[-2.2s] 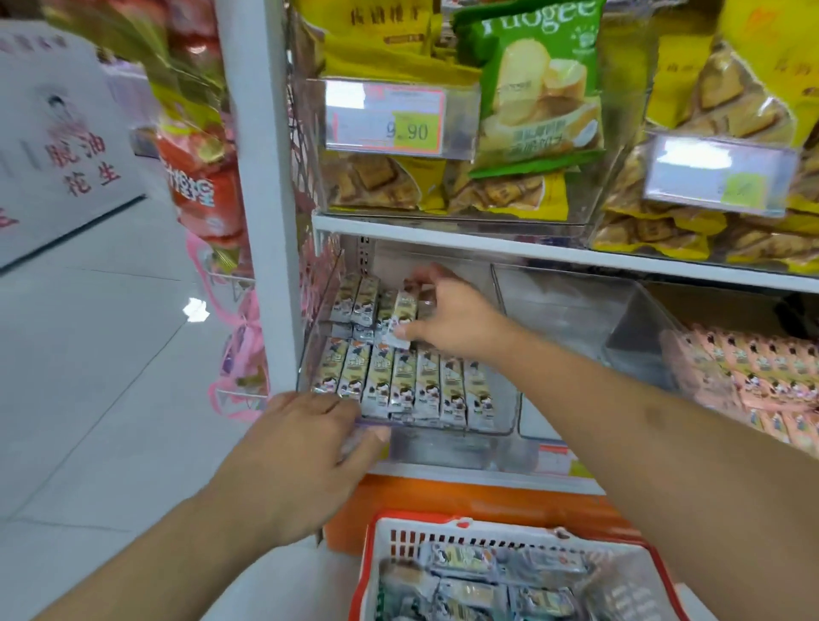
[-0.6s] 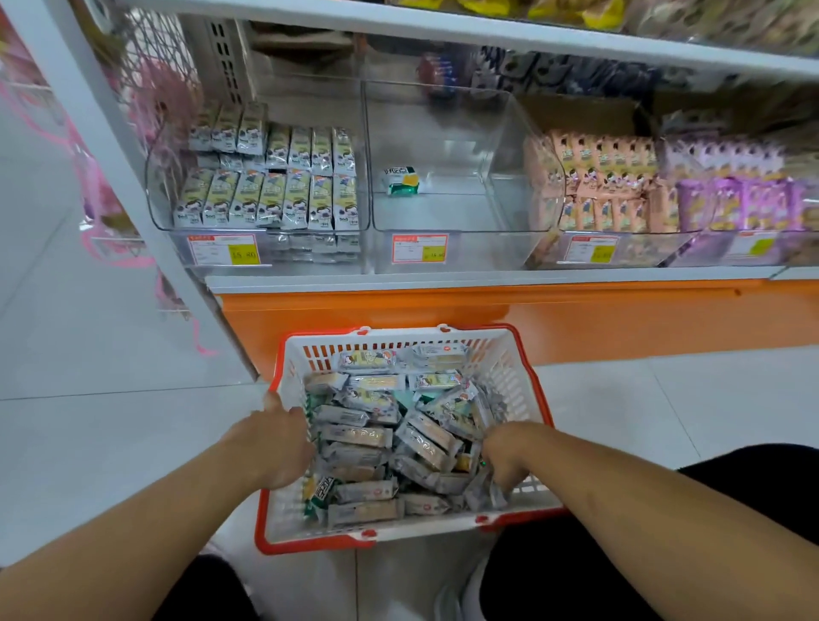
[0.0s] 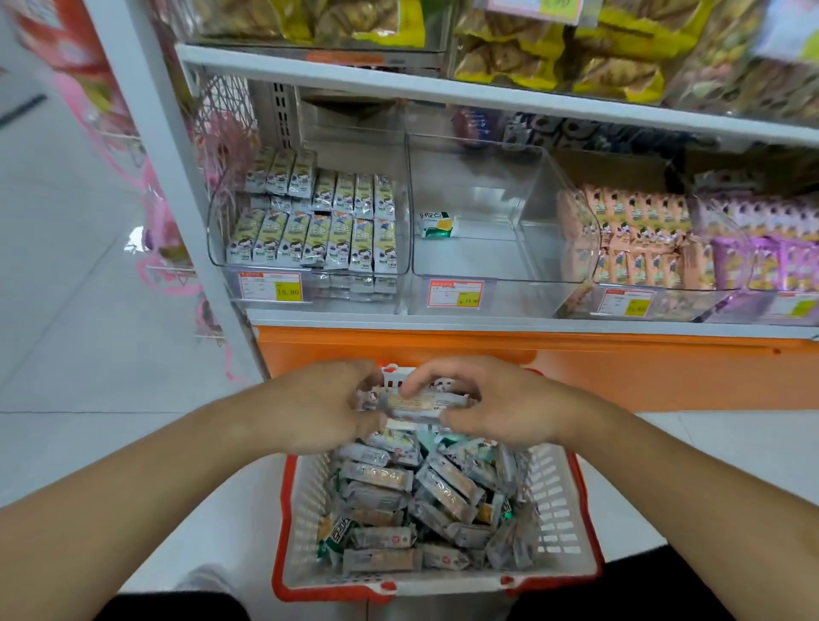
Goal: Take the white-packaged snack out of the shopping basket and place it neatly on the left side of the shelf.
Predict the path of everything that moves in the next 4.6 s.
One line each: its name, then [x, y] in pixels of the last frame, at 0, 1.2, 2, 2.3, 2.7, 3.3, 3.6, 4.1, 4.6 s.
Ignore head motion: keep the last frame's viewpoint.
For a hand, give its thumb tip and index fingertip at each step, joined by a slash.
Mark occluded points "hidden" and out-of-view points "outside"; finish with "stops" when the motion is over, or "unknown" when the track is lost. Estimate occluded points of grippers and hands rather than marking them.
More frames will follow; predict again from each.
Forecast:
white and yellow snack packet: [416, 402] [381, 336] [377, 347] [378, 300] [335, 183] [322, 174] stops
left hand: [390, 419]/[387, 386] [383, 318]/[389, 337] [391, 337]/[381, 342] [353, 281]/[351, 295] [272, 238]/[288, 264] [276, 231]/[288, 257] [296, 255]/[299, 272] [330, 464]/[296, 429] [346, 467]/[296, 428]
right hand: [443, 413]/[406, 394] [401, 375]/[363, 290] [365, 381]/[360, 289] [360, 339]/[370, 255] [310, 191]/[336, 153] [305, 182]/[316, 150] [319, 183]/[325, 191] [400, 517]/[391, 480] [390, 526]/[366, 491]

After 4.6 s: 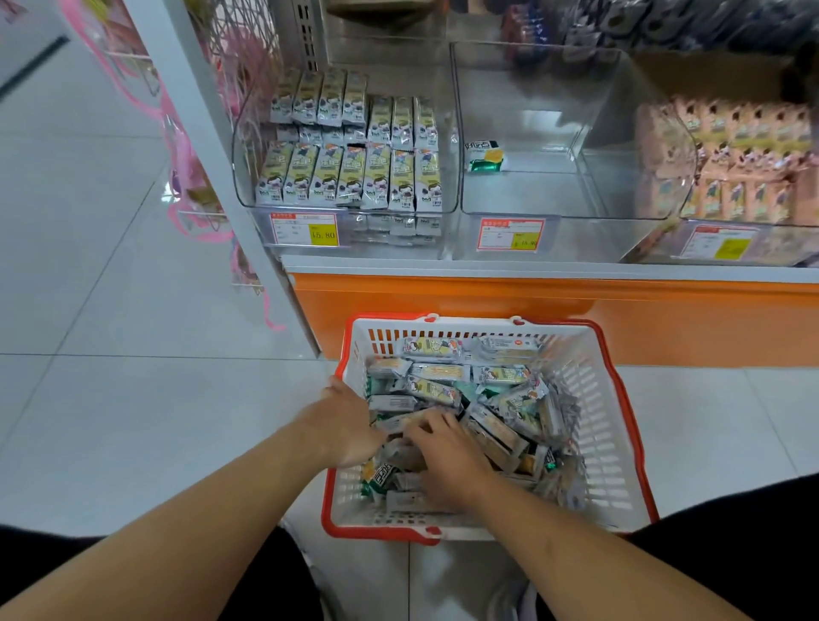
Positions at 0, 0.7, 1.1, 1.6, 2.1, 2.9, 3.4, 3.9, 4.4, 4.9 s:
white and yellow snack packet: hidden [425, 369] [428, 296] [412, 303] [405, 134] [384, 111] stops
left hand: [389, 418]/[337, 378] [406, 350]/[379, 364] [414, 296]/[415, 284] [417, 252]/[406, 261] [312, 170]/[322, 200] [316, 175]/[322, 202] [381, 289]/[365, 304] [384, 416]/[338, 380] [389, 415]/[347, 387] [424, 402]/[382, 414]
right hand: [433, 473]/[408, 440] [415, 385]/[421, 363] [454, 311]/[464, 293] [396, 338]/[396, 230] [378, 144]/[399, 72] [366, 111]/[371, 62] [402, 293]/[404, 284] [440, 497]/[428, 462] [434, 497]/[432, 479] [453, 407]/[408, 377]

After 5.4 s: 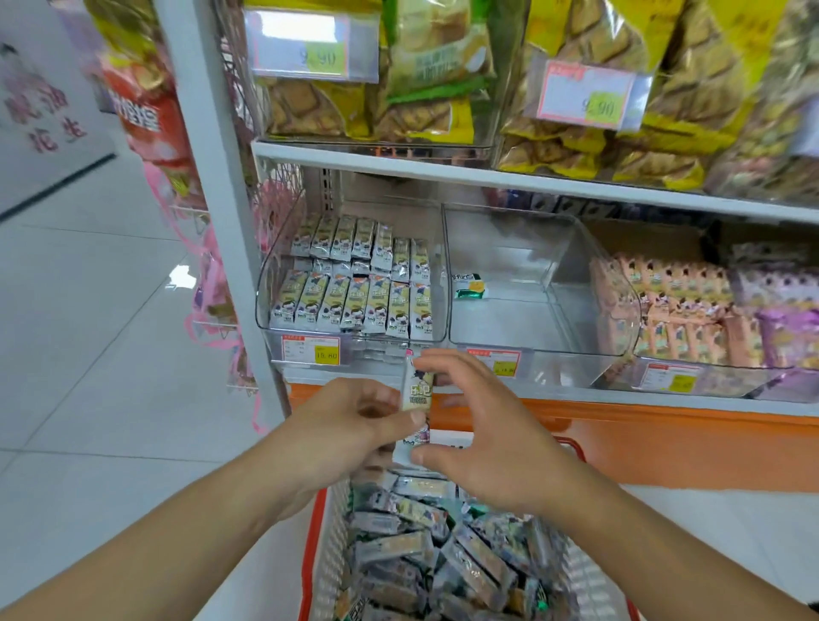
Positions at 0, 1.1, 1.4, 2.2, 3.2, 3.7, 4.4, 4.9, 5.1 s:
white and yellow snack packet: [415, 407] [406, 243] stops
white and yellow snack packet: hidden hidden hidden hidden hidden [435, 477] [426, 394] [414, 395] [405, 331]
left hand: [430, 413]/[417, 406] [418, 261]/[405, 209] [409, 265]/[405, 214] [425, 267]/[418, 239] [374, 558]/[316, 495] [396, 472]/[393, 481] [440, 432]/[427, 337] [433, 452]/[423, 340] [423, 372]/[406, 280]
right hand: [406, 450]/[408, 360] [483, 349]/[487, 317] [490, 348]/[474, 326] [472, 362]/[477, 338] outside [454, 493]/[445, 470] [423, 450]/[430, 376] [459, 450]/[431, 377] [492, 371]/[494, 305]

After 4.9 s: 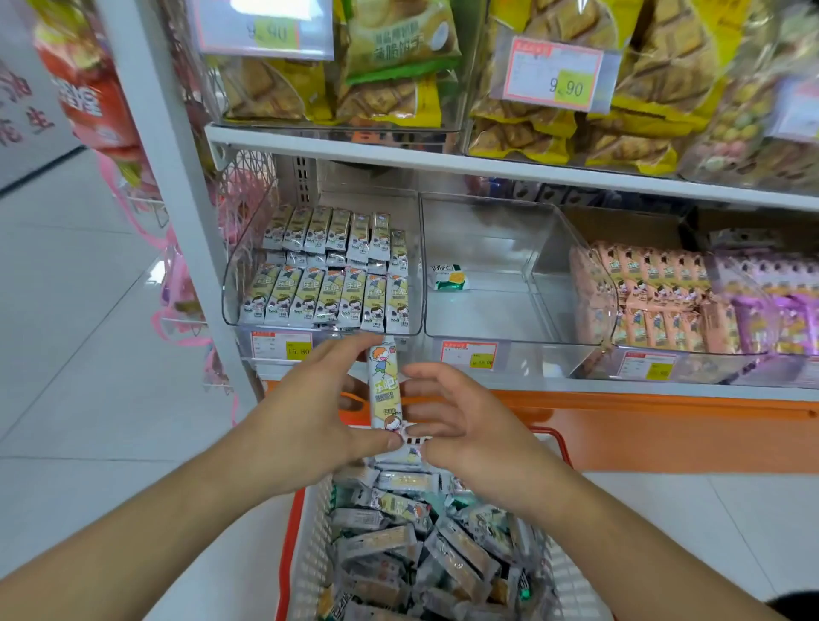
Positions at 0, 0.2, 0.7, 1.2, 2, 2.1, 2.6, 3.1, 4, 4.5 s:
white and yellow snack packet: [385, 391] [375, 324] [402, 234] stops
white and yellow snack packet: hidden hidden hidden hidden hidden hidden hidden [471, 553] [398, 391] [367, 420]
left hand: [404, 449]/[394, 334] [393, 367]/[376, 272] [414, 254]/[395, 210] [407, 249]/[395, 199] [391, 282]/[394, 243] [376, 323]/[382, 287] [343, 556]/[287, 491] [331, 546]/[284, 492] [384, 383]/[369, 364] [379, 364]/[367, 370]
right hand: [431, 446]/[402, 372] [466, 364]/[467, 296] [462, 379]/[472, 335] [460, 388]/[471, 343] [466, 371]/[474, 322] [475, 383]/[475, 346] outside [487, 569]/[473, 556] [420, 409]/[443, 405] [348, 461]/[373, 355]

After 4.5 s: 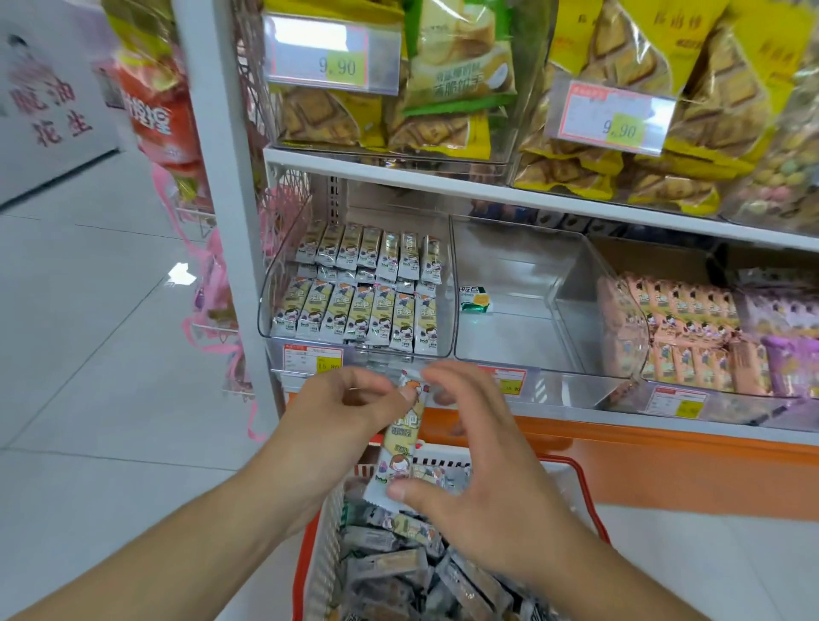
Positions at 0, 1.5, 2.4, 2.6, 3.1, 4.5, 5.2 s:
white and yellow snack packet: [399, 442] [288, 291] stops
white and yellow snack packet: hidden hidden outside [389, 592] [428, 426] [312, 297] [313, 294]
left hand: [417, 387]/[403, 392] [325, 354]/[306, 380] [356, 558]/[310, 586] [325, 535]/[314, 535] [436, 464]/[415, 477] [310, 355]/[293, 330] [335, 522]/[314, 504]
right hand: [386, 485]/[414, 379] [323, 321]/[329, 301] outside [394, 588]/[400, 598] [458, 398]/[461, 388] [291, 308]/[311, 271] [436, 552]/[425, 537]

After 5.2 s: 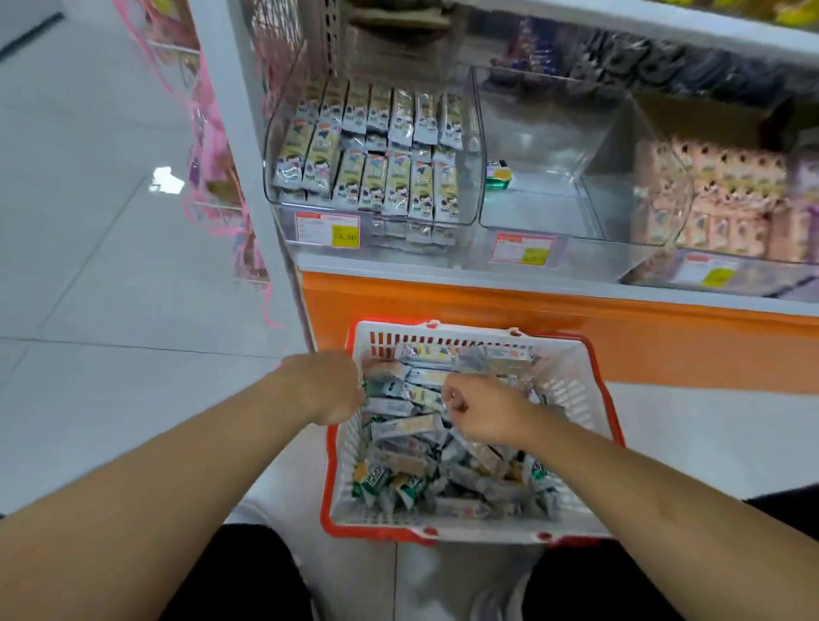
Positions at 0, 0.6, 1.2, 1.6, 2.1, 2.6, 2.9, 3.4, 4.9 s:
white and yellow snack packet: hidden hidden [461, 368] [446, 288] [432, 236] [348, 163] stops
left hand: [362, 385]/[340, 372] [355, 419]/[339, 361] [490, 388]/[464, 360] [476, 278]/[450, 298] [407, 207]/[402, 230] [352, 205]/[329, 192] [353, 208]/[332, 190] [371, 351]/[355, 345] [447, 264]/[449, 286]
right hand: [456, 411]/[444, 401] [441, 461]/[427, 424] [463, 333]/[457, 332] [443, 323]/[450, 245] [413, 278]/[435, 193] [333, 176]/[353, 134] [333, 173]/[350, 129] [448, 333]/[443, 333] [468, 320]/[465, 251]

